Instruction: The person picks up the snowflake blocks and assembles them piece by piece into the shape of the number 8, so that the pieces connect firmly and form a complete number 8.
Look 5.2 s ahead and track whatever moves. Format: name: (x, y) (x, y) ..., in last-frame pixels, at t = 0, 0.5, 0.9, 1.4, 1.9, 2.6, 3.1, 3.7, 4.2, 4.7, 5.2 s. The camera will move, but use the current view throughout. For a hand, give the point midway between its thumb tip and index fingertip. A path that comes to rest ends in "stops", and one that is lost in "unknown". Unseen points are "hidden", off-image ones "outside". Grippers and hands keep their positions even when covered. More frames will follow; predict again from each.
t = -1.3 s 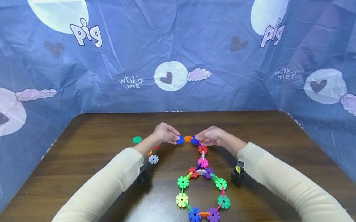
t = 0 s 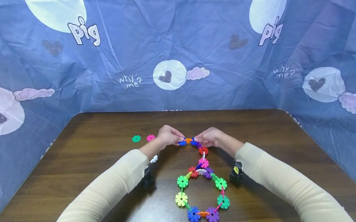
blue snowflake block: (182, 142) (183, 137) (182, 136) (185, 139) (189, 139) (189, 139) stops
orange snowflake block: (164, 138) (164, 138) (164, 138) (164, 138) (164, 138) (164, 137) (179, 140) (182, 141) (184, 139) stops
left hand: (182, 137) (181, 133) (179, 133) (179, 134) (156, 134) (164, 135) (177, 137) (180, 138) (183, 137) (177, 150) (177, 171)
right hand: (192, 138) (193, 136) (190, 131) (184, 136) (188, 136) (189, 137) stops

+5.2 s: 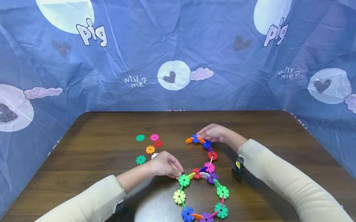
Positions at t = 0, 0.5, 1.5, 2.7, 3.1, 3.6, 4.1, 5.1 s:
multicolored snowflake block assembly: (204, 175) (200, 175) (173, 182) stops
blue snowflake block: (195, 138) (197, 139) (191, 150) (193, 150) (192, 150) (193, 149) (195, 148) (198, 149)
orange snowflake block: (189, 141) (190, 140) (185, 148) (186, 148) (186, 149) (188, 147) (190, 145) (193, 146)
white snowflake block: (155, 155) (155, 155) (156, 157) (177, 148) (178, 148) (181, 147) (183, 143) (186, 144)
left hand: (181, 171) (177, 172) (153, 154) (175, 145) (178, 144) (180, 143) (180, 142) (145, 154)
right hand: (194, 135) (195, 136) (190, 145) (191, 145) (190, 146) (191, 145) (189, 141) (186, 141)

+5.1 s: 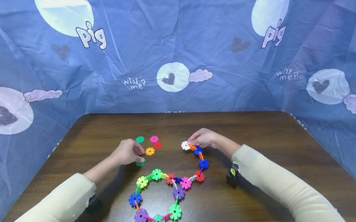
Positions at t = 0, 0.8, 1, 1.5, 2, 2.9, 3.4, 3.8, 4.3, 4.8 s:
green snowflake block: (140, 162) (152, 155) (160, 151) (175, 146) (181, 146) stops
left hand: (145, 156) (153, 151) (160, 148) (174, 144) (180, 144) (178, 141) (180, 141) (177, 142) (150, 149) (147, 151)

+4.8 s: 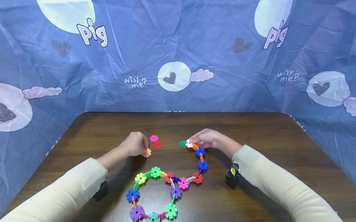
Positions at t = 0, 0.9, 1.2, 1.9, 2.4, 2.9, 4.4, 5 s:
blue snowflake block: (200, 152) (199, 153) (199, 153) (198, 155) (199, 154) (203, 154) (207, 156) (207, 156)
orange snowflake block: (195, 147) (194, 148) (194, 148) (193, 150) (194, 150) (198, 149) (203, 151) (203, 150)
white snowflake block: (189, 144) (189, 145) (187, 145) (188, 146) (188, 147) (192, 145) (198, 146) (199, 145)
green snowflake block: (182, 144) (182, 145) (182, 145) (183, 146) (183, 147) (186, 144) (193, 145) (193, 144)
orange snowflake block: (147, 152) (173, 148) (174, 147) (175, 147) (176, 149) (180, 144) (185, 144) (186, 143)
red snowflake block: (157, 144) hidden hidden hidden hidden hidden (161, 141) (174, 146)
left hand: (147, 150) (171, 145) (173, 144) (175, 145) (176, 145) (176, 142) (161, 141) (173, 145)

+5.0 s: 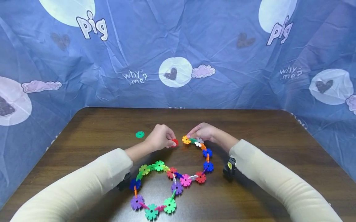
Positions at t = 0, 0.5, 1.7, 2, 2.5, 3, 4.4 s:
multicolored snowflake block assembly: (174, 178) (174, 178) (170, 176) (170, 175) (170, 175) (170, 175) (166, 171)
red snowflake block: (175, 142) (180, 141) (182, 141) stops
pink snowflake block: hidden (154, 134) (155, 134) (156, 134) (156, 137) (169, 141) (177, 142)
left hand: (174, 142) (180, 142) (166, 130) (156, 133) (155, 134) (167, 138) (175, 139)

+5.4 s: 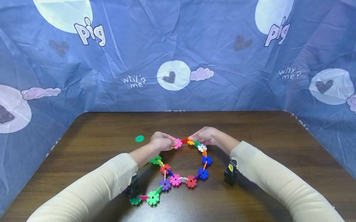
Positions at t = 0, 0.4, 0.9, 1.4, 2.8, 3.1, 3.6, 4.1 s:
multicolored snowflake block assembly: (165, 175) (166, 175) (165, 173) (161, 174) (152, 173) stops
blue snowflake block: (207, 160) (207, 161) (207, 160) (204, 163) (199, 172) stops
orange snowflake block: (205, 154) (205, 154) (204, 153) (202, 156) (199, 165) stops
white snowflake block: (202, 147) (202, 148) (202, 147) (201, 149) (199, 157) (200, 158) stops
green snowflake block: (197, 144) (197, 143) (197, 143) (195, 146) (195, 151) (196, 152) stops
orange snowflake block: (191, 141) (191, 141) (191, 141) (189, 142) (190, 146) (190, 147) stops
left hand: (176, 141) (178, 139) (177, 140) (175, 139) (175, 140) (173, 139) (146, 134) (138, 137)
right hand: (187, 137) (187, 138) (186, 138) (187, 138) (177, 140) (178, 141) stops

